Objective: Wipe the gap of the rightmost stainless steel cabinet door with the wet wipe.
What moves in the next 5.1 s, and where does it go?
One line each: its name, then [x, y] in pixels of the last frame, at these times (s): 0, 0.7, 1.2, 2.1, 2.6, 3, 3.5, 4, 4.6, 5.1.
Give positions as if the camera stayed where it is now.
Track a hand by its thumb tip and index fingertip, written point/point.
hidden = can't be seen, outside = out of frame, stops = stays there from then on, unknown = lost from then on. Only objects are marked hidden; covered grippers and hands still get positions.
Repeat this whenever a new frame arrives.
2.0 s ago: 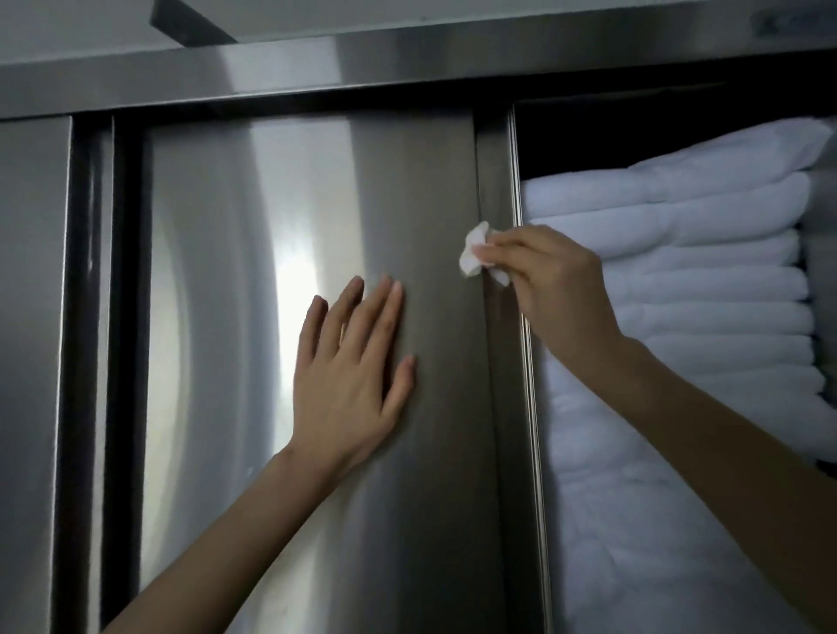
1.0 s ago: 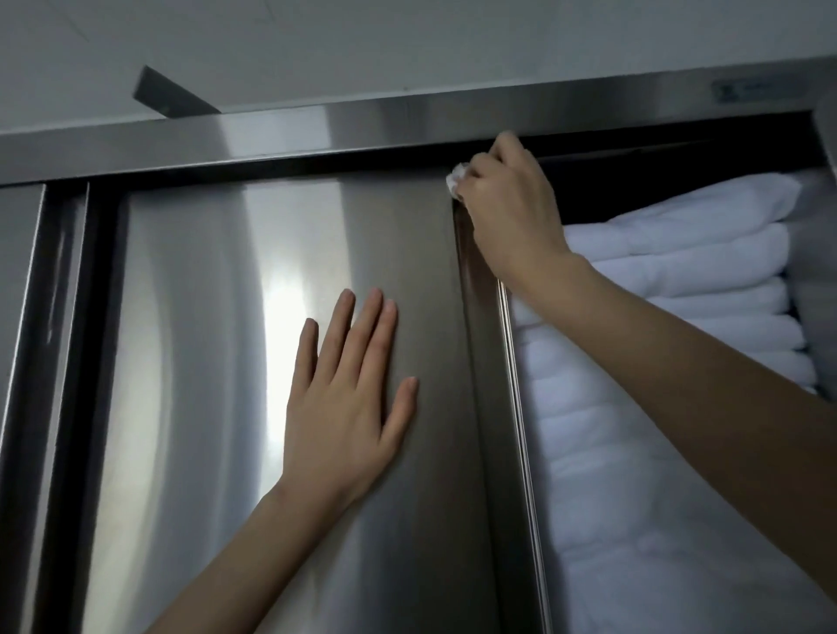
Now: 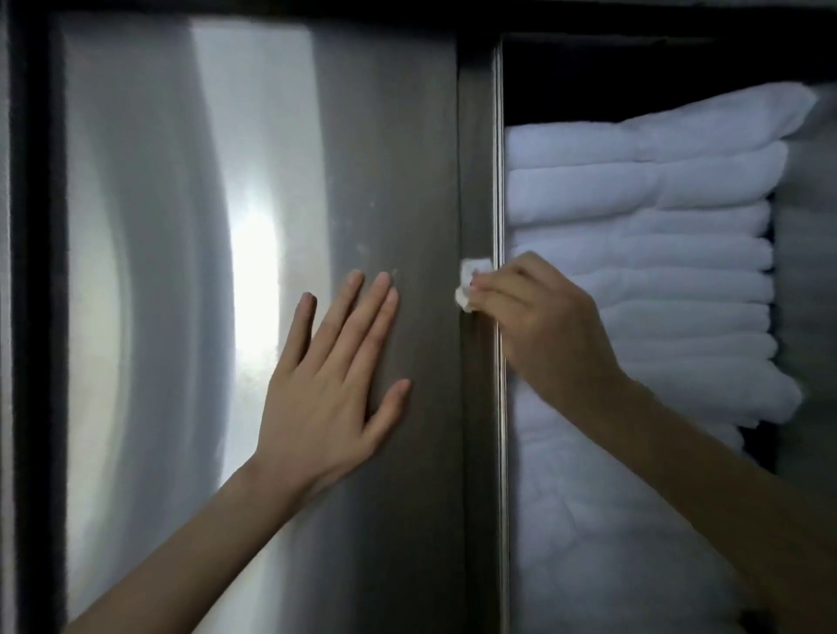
white wet wipe: [471, 284] [474, 388] [469, 503] [459, 509] [455, 437] [440, 360] [421, 444] outside outside outside
left hand: [404, 367]/[386, 287] [403, 487]/[384, 403] [399, 490]/[381, 407] [394, 494]/[376, 409] [390, 488]/[374, 408] [375, 488]/[361, 408] [354, 489]/[337, 407] outside/[328, 619] outside [389, 606]/[381, 533]
right hand: [488, 290]/[478, 296] [490, 415]/[479, 400] [485, 521]/[478, 502] [463, 535]/[471, 500] [470, 456]/[464, 436] [465, 363]/[443, 354] [444, 441]/[426, 439] outside outside outside

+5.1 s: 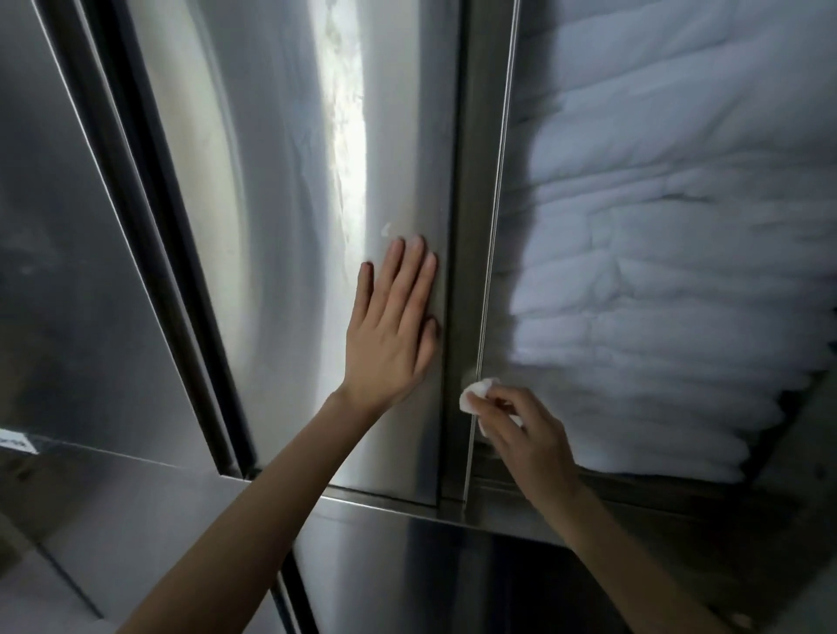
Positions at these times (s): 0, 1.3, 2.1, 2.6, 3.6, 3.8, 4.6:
white wet wipe: [476, 397] [471, 495] [479, 396] [488, 280] [511, 32] outside outside
left hand: [428, 307]/[423, 251] [417, 370]/[419, 319] [417, 361]/[421, 311] [423, 220]/[422, 148] [426, 158]/[425, 72] [427, 161]/[425, 82] [448, 39]/outside
right hand: [472, 413]/[460, 403] [462, 513]/[464, 505] [473, 398]/[481, 385] [478, 285]/[488, 267] [506, 57]/[515, 23] outside outside

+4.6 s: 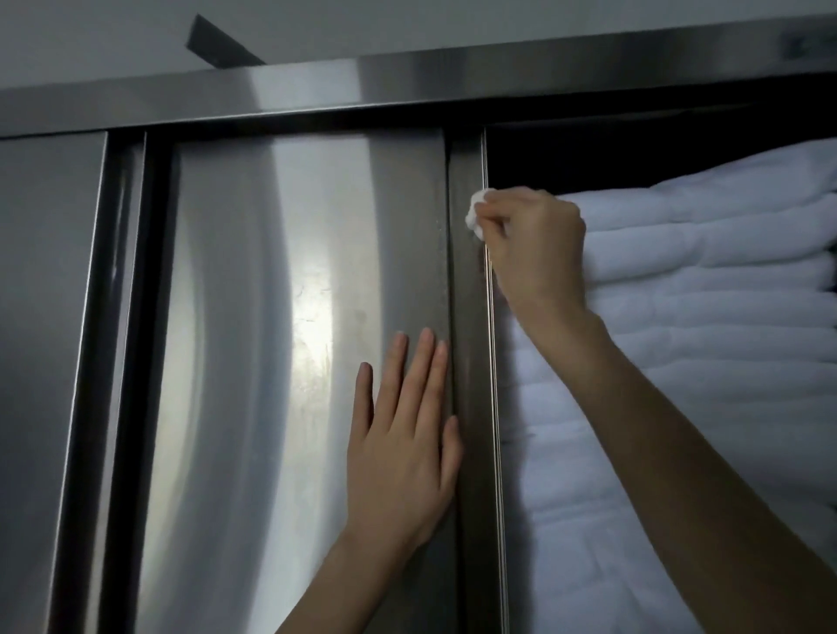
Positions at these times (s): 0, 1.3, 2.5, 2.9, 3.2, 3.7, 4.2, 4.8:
white wet wipe: [477, 214] outside outside outside outside outside outside outside
stainless steel sliding door: [320, 405] [356, 448] [497, 465] [500, 466] [471, 519] stops
left hand: [443, 411]/[435, 344] [507, 604]/[472, 513] outside/[788, 522] outside/[796, 523] outside/[805, 557] outside outside outside
right hand: [489, 211]/[478, 221] outside outside outside outside outside outside outside

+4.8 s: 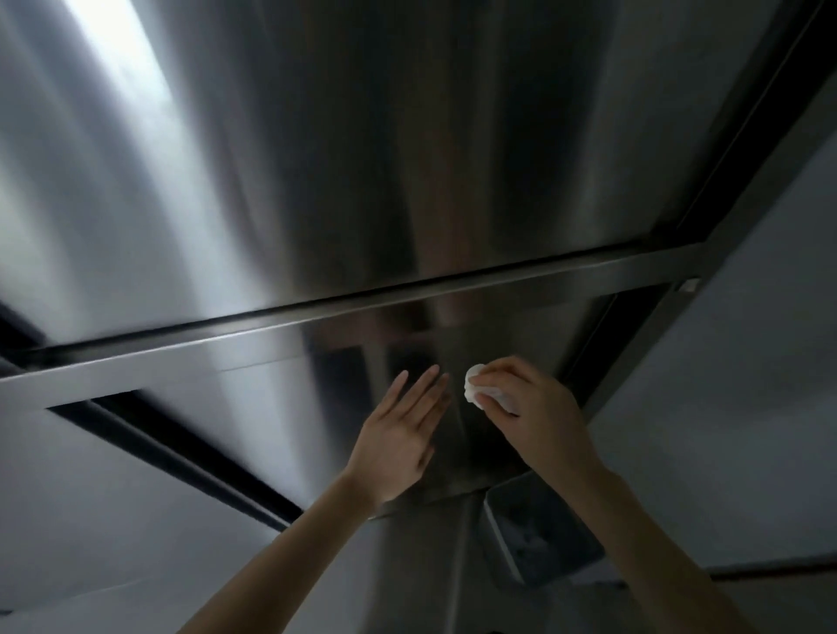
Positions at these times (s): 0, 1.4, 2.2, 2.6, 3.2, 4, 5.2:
white wet wipe: [480, 387] [477, 438] [386, 423] [363, 395] [333, 363] [348, 403] [376, 469]
stainless steel sliding door: [379, 405] [373, 406] [301, 398] [285, 383] stops
left hand: [423, 444]/[440, 395] [421, 425]/[437, 410] [351, 420]/[343, 398] [337, 423]/[325, 405] [316, 387]/[295, 364] [343, 436]/[329, 419] [355, 470]/[348, 456]
right hand: [478, 397]/[475, 382] [475, 442]/[478, 433] [395, 429]/[389, 417] [375, 399]/[371, 391] [348, 365]/[340, 361] [361, 406]/[354, 400] [380, 471]/[378, 468]

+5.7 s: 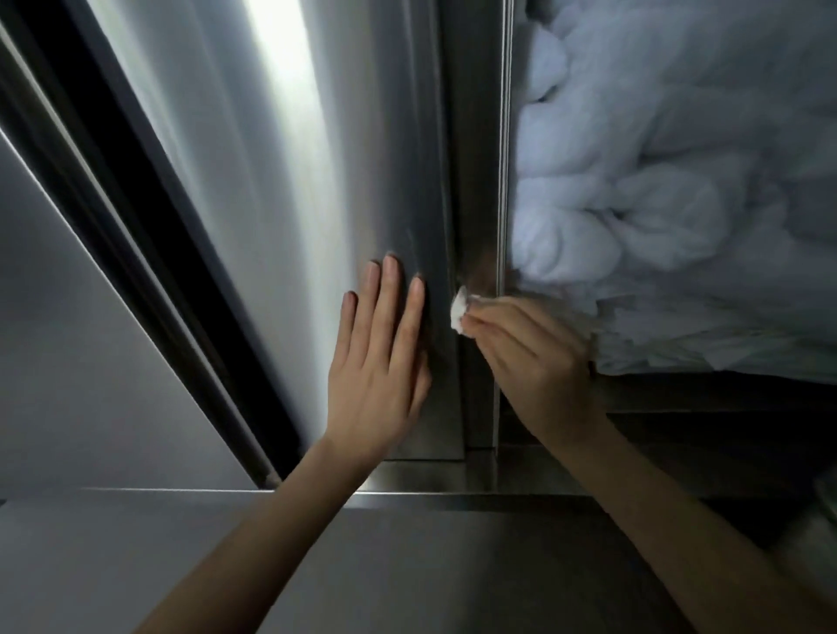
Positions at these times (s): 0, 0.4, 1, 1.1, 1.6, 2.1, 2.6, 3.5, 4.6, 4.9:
white wet wipe: [462, 310] [471, 454] [498, 210] [483, 188] outside hidden hidden hidden [473, 74] [466, 269]
left hand: [416, 340]/[409, 275] [422, 384]/[417, 312] [439, 251]/[426, 136] [428, 131]/outside unknown
right hand: [478, 313]/[474, 305] [473, 445]/[475, 448] [531, 202]/[517, 205] [508, 181]/[495, 185] outside unknown

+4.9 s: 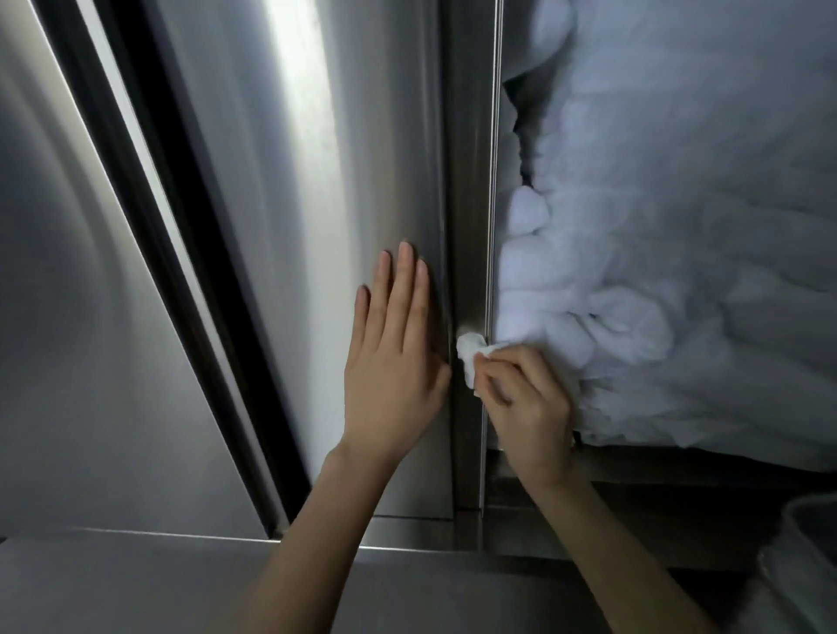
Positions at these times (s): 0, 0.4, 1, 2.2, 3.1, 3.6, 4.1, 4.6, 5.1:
white wet wipe: [471, 356] [474, 440] [474, 477] [634, 384] [510, 351] [553, 355] [638, 362] [611, 369] [670, 370]
stainless steel sliding door: [353, 190] [353, 190] [353, 190] [380, 195] [457, 186] [483, 188] [507, 188] [504, 196] [526, 203]
left hand: [434, 347]/[413, 262] [437, 353]/[414, 264] [441, 356]/[415, 264] [473, 370]/[497, 267] [438, 346]/[395, 244] [471, 349]/[435, 246] [552, 348]/[548, 245] [501, 353]/[528, 262] [587, 348]/[622, 259]
right hand: [483, 358]/[486, 365] [480, 451]/[483, 451] [482, 495]/[486, 498] [643, 398]/[651, 396] [529, 362]/[526, 353] [572, 356]/[559, 352] [658, 336]/[647, 332] [652, 329]/[642, 328] [718, 318]/[706, 324]

